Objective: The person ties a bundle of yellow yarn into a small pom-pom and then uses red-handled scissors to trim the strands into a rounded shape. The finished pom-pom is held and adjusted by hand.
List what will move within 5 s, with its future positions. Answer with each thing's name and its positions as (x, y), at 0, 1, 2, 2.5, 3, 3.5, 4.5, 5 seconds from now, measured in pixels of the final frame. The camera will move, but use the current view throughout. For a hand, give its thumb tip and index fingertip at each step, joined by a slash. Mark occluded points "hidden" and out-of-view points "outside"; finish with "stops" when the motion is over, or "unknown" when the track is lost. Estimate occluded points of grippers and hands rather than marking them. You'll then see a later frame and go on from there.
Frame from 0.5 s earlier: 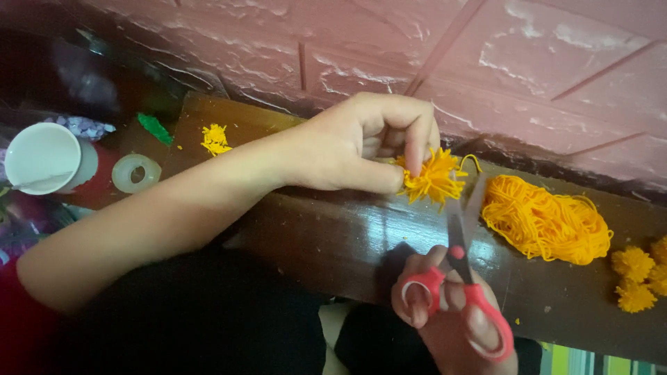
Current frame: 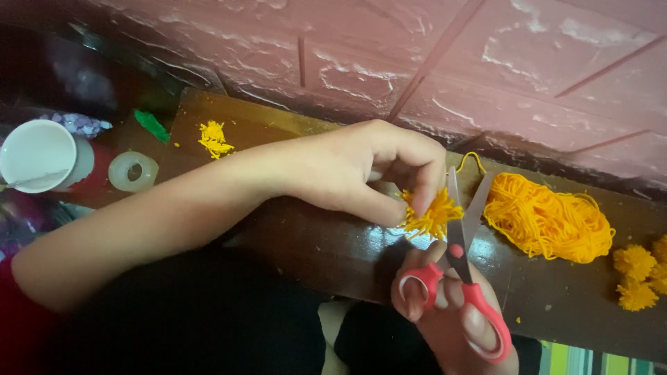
yellow yarn pom-pom: (431, 215) (440, 164) (452, 159) (446, 176) (428, 190) (430, 170) (449, 170) (439, 167)
red-handled scissors: (456, 254) (459, 266) (517, 247) (467, 237) (458, 246) stops
left hand: (393, 212)/(414, 211) (408, 173)/(413, 170) (429, 161)/(469, 131) (434, 164)/(467, 150) (432, 166)/(454, 159) (428, 188)/(439, 162) (436, 149)/(433, 147) (432, 186)/(458, 142)
right hand: (463, 308)/(447, 315) (470, 327)/(424, 286) (482, 248)/(497, 278) (457, 282)/(472, 282) (445, 191)/(448, 186) (465, 163)/(457, 177) (486, 170)/(503, 162) (457, 174)/(496, 164)

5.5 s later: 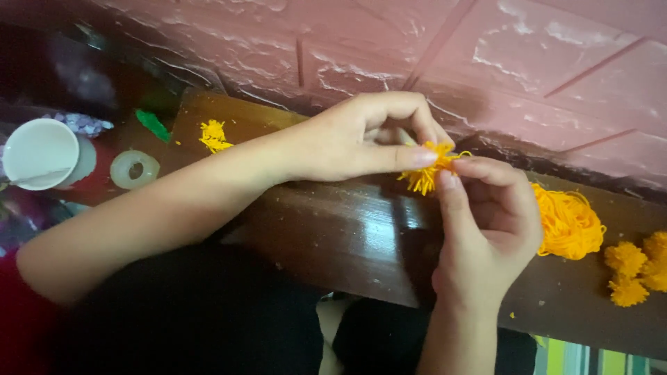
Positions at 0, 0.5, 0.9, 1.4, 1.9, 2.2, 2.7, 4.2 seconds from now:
yellow yarn pom-pom: (429, 167) (436, 149) (429, 163) (432, 157) (425, 156) (422, 161) (445, 159) (459, 157)
left hand: (430, 161)/(429, 156) (426, 147)/(442, 133) (423, 158)/(450, 122) (427, 156)/(423, 162) (431, 146)/(434, 127) (430, 142)/(435, 133) (432, 127)/(439, 115) (421, 165)/(394, 191)
right hand: (444, 172)/(462, 169) (480, 164)/(489, 153) (438, 169)/(447, 165) (428, 172)/(455, 151) (429, 173)/(438, 167) (424, 167)/(435, 173) (472, 169)/(470, 171) (488, 169)/(501, 173)

